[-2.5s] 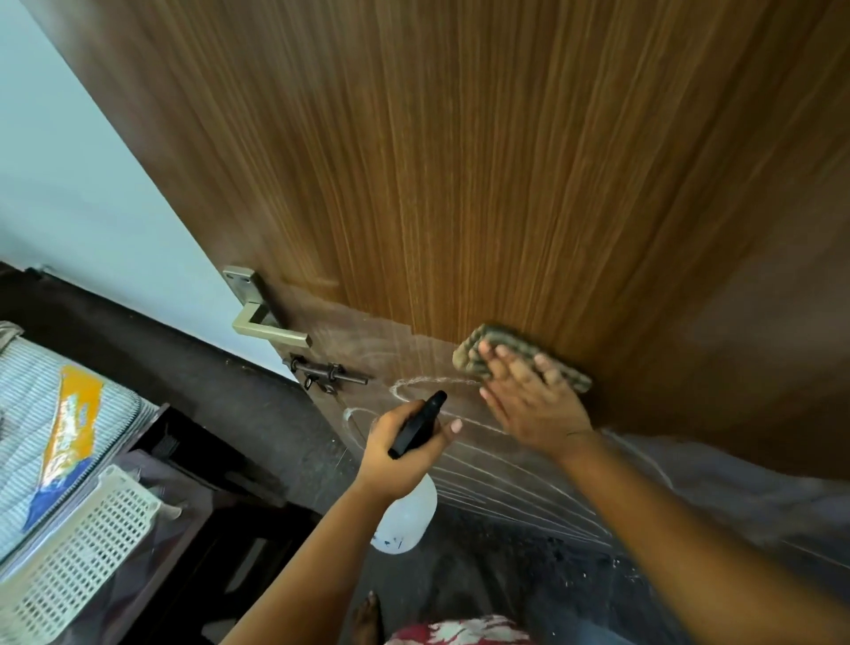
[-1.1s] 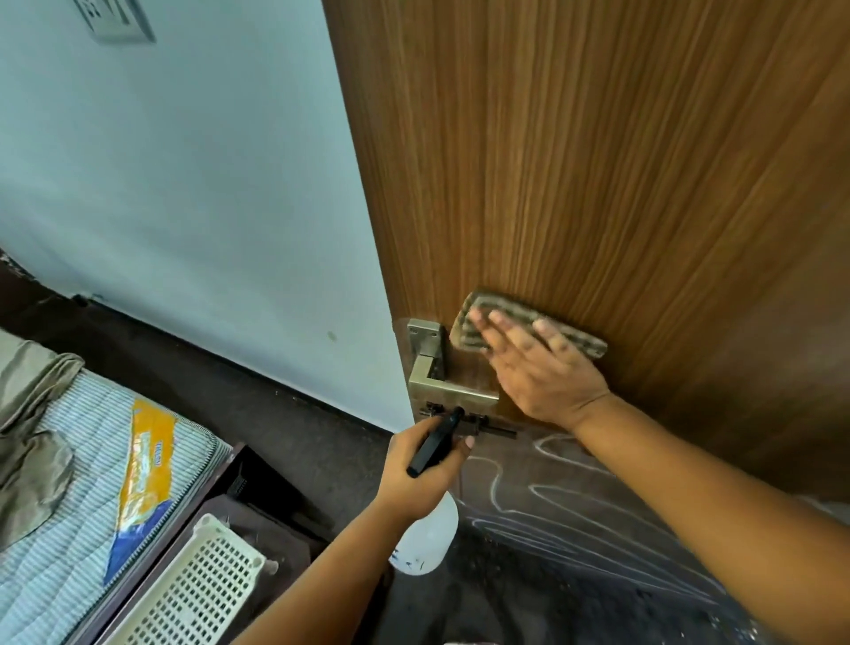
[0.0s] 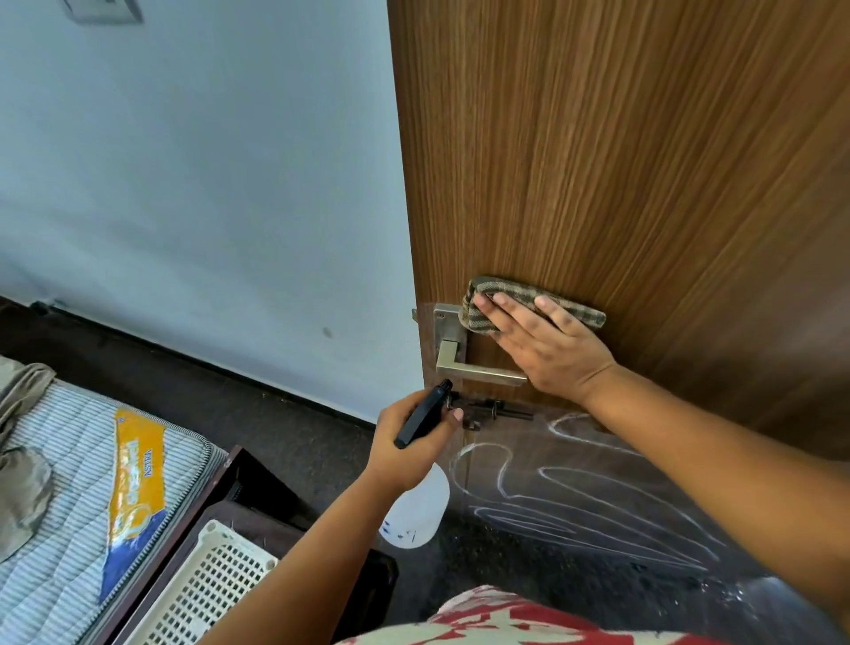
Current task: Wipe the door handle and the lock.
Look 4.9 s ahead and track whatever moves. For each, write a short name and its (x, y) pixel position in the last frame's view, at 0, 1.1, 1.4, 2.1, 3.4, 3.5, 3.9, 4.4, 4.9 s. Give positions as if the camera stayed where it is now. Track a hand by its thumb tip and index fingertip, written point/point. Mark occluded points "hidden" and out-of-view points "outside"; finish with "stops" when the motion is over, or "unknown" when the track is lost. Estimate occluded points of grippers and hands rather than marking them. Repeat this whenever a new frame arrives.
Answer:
white spray bottle with black trigger: (417, 481) (435, 502) (445, 489) (420, 489) (317, 443) (318, 440) (323, 454) (299, 430) (272, 448)
brown checked cloth: (526, 302) (556, 328) (557, 331) (529, 343) (443, 387) (458, 395) (503, 400) (383, 401) (411, 298)
brown wooden door: (637, 266) (619, 256) (623, 254) (611, 264) (616, 292) (629, 298) (658, 300) (677, 296) (677, 296)
left hand: (458, 408)/(451, 413) (480, 415)/(460, 434) (494, 388)/(461, 413) (454, 388)/(447, 410) (371, 368)/(353, 386) (375, 367)/(357, 383) (385, 385)/(370, 397) (352, 356)/(333, 373) (333, 372)/(316, 385)
right hand: (498, 342)/(479, 306) (557, 367)/(523, 337) (551, 374)/(524, 341) (521, 387)/(480, 361) (502, 399)/(460, 379) (518, 401)/(481, 391) (510, 444)/(501, 404) (371, 395)/(392, 368) (401, 342)/(412, 297)

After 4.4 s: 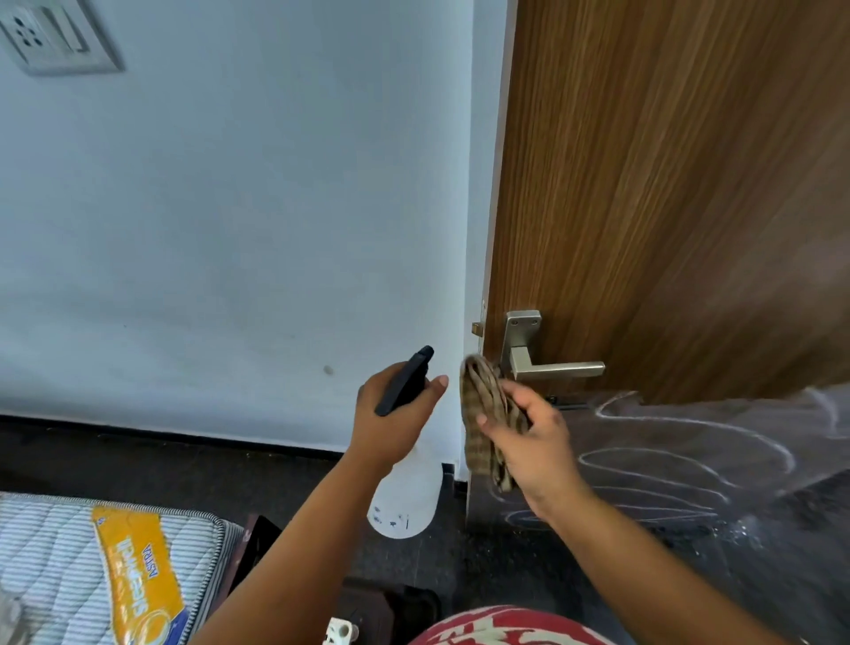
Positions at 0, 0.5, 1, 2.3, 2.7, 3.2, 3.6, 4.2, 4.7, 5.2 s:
white spray bottle with black trigger: (406, 465) (386, 491) (379, 489) (508, 494) (599, 471) (700, 453) (768, 439) (812, 431) (803, 453) (761, 475)
brown checked cloth: (487, 415) (483, 311) (497, 402) (578, 391) (701, 386) (782, 381) (843, 377) outside outside outside
left hand: (444, 377)/(422, 400) (427, 398)/(415, 414) (416, 398)/(407, 416) (572, 433)/(559, 439) (648, 415)/(638, 423) (744, 402)/(728, 412) (815, 395)/(801, 400) outside/(844, 401) outside/(806, 420) (817, 431)/(783, 437)
right hand: (475, 412)/(487, 381) (480, 355)/(484, 310) (483, 420)/(491, 396) (590, 394)/(598, 377) (703, 382)/(722, 378) unknown

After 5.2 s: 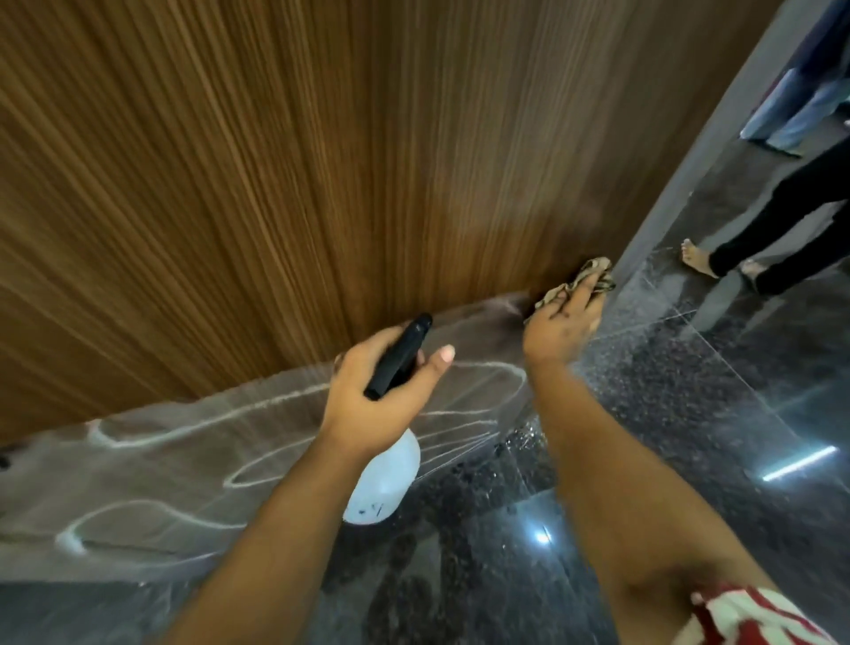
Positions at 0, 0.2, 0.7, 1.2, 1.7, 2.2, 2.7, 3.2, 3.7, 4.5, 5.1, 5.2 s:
white spray bottle with black trigger: (385, 455) (403, 448) (374, 466) (347, 467) (386, 466) (379, 479) (393, 487) (367, 513) (278, 590) outside outside (67, 631)
brown checked cloth: (578, 282) (583, 280) (589, 280) (426, 355) (602, 250) (625, 249) (530, 288) (434, 335) (505, 299) (255, 298) (52, 296) (57, 321)
left hand: (451, 349)/(421, 373) (459, 352)/(430, 373) (439, 402)/(415, 406) (404, 386)/(379, 356) (439, 405)/(412, 396) (433, 427)/(407, 401) (447, 424)/(423, 414) (390, 456)/(373, 434) (306, 528)/(267, 511) (118, 573)/(102, 579) outside (26, 552)/outside
right hand: (569, 292)/(599, 272) (569, 288)/(600, 267) (587, 289)/(609, 267) (359, 376)/(346, 360) (589, 254)/(599, 232) (606, 259)/(628, 230) (519, 307)/(521, 285) (414, 351)/(412, 325) (490, 311)/(509, 281) (239, 325)/(211, 283) (94, 332)/(6, 294) (92, 360)/(10, 323)

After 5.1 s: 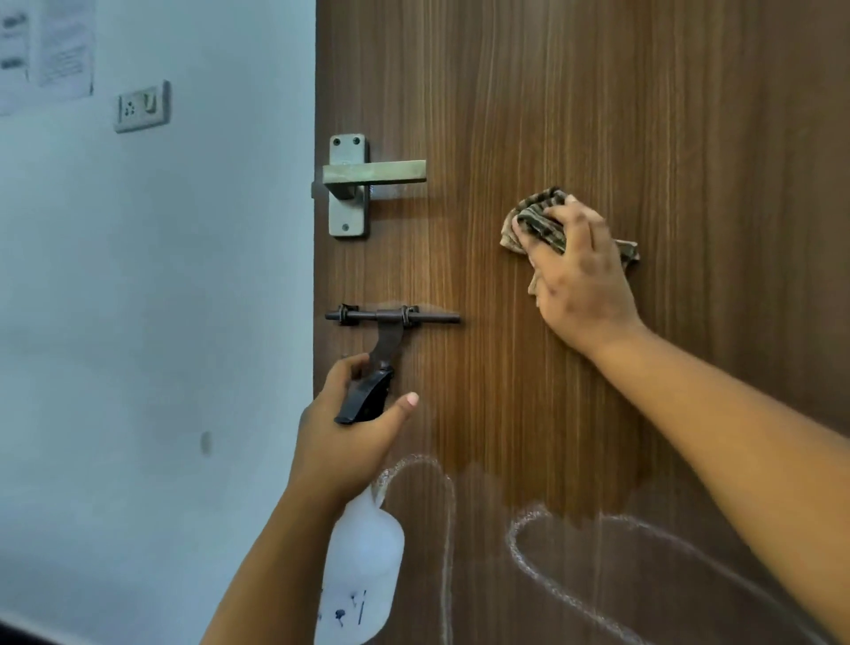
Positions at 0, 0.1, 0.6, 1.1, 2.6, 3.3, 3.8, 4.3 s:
white spray bottle with black trigger: (360, 532) (372, 525) (355, 504) (334, 503) (346, 513) (342, 516) (258, 519) (224, 525)
brown checked cloth: (551, 229) (544, 243) (497, 313) (433, 369) (434, 254) (366, 270) (392, 254) (323, 334)
left hand: (414, 393)/(385, 359) (427, 394)/(377, 335) (402, 381)/(375, 345) (390, 378)/(382, 354) (409, 414)/(371, 339) (404, 403)/(371, 336) (328, 372)/(308, 384) (279, 386)/(264, 384)
right hand: (545, 267)/(533, 227) (533, 284)/(521, 246) (488, 354)/(480, 329) (430, 413)/(406, 382) (454, 290)/(410, 283) (386, 292)/(359, 313) (408, 269)/(369, 265) (295, 359)/(293, 334)

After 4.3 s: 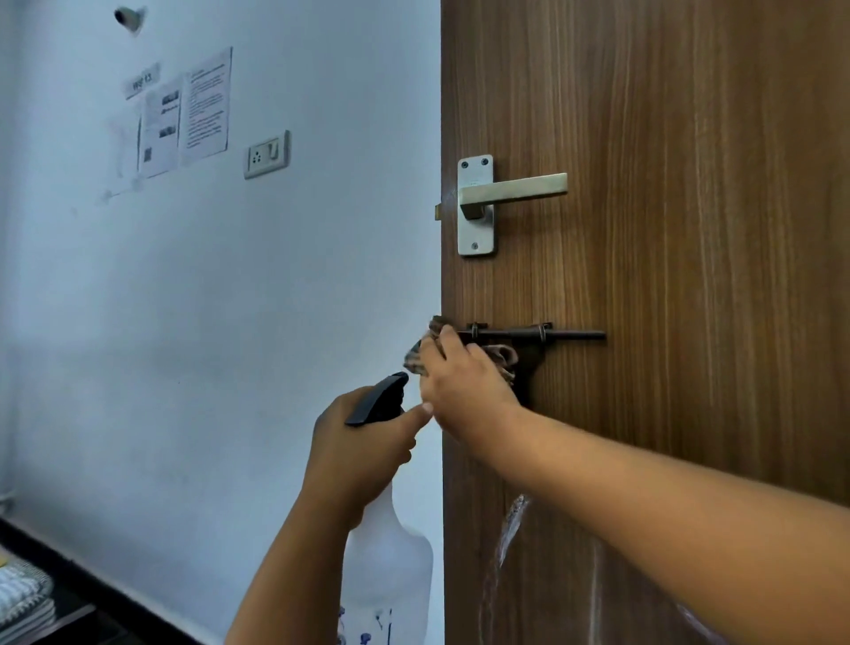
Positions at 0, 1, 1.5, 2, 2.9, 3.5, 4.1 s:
white spray bottle with black trigger: (386, 539) (509, 543) (445, 501) (427, 601) (405, 598) (450, 621) (428, 619)
brown checked cloth: (452, 351) (633, 373) (666, 383) (701, 393) (443, 371) (633, 426) (479, 429)
left hand: (424, 402)/(414, 400) (535, 426)/(513, 363) (493, 395)/(504, 374) (483, 454)/(469, 462) (457, 448)/(448, 460) (496, 466)/(476, 483) (477, 450)/(474, 454)
right hand: (428, 375)/(421, 351) (665, 429)/(642, 383) (492, 414)/(481, 389) (692, 439)/(684, 415) (450, 422)/(439, 368) (653, 469)/(641, 427) (443, 477)/(443, 431)

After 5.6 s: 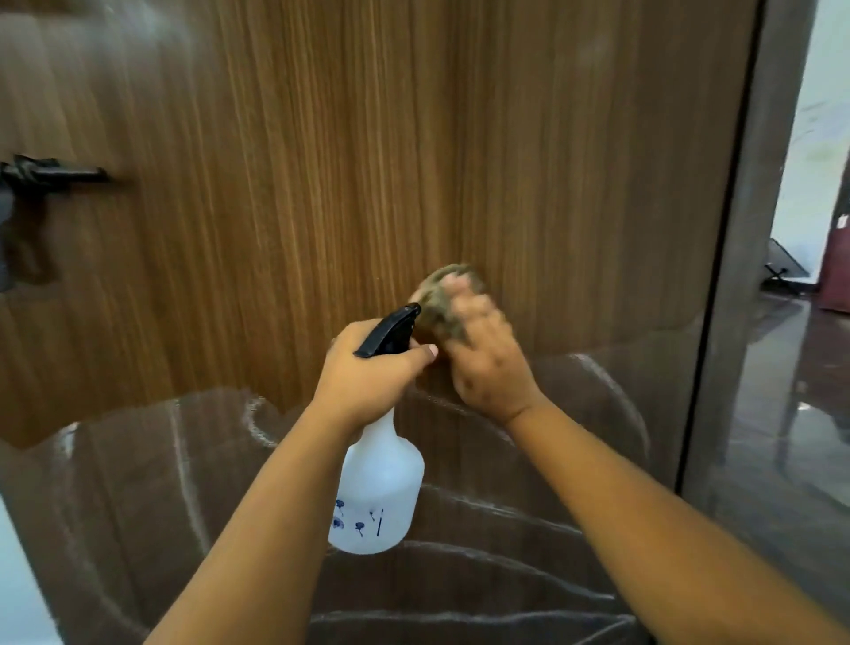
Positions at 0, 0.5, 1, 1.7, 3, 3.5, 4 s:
white spray bottle with black trigger: (377, 459) (444, 481) (455, 523) (461, 514) (480, 557) (400, 616) (387, 631)
brown checked cloth: (448, 295) (728, 287) (705, 336) (656, 327) (636, 402) (489, 389) (635, 418)
left hand: (426, 343)/(416, 359) (495, 368)/(482, 387) (506, 412)/(489, 433) (510, 406)/(499, 424) (508, 443)/(493, 466) (446, 478)/(418, 502) (420, 496)/(403, 523)
right hand: (454, 332)/(439, 308) (706, 317)/(711, 289) (709, 322)/(738, 307) (629, 343)/(665, 326) (619, 411)/(652, 405) (453, 430)/(463, 388) (605, 426)/(632, 409)

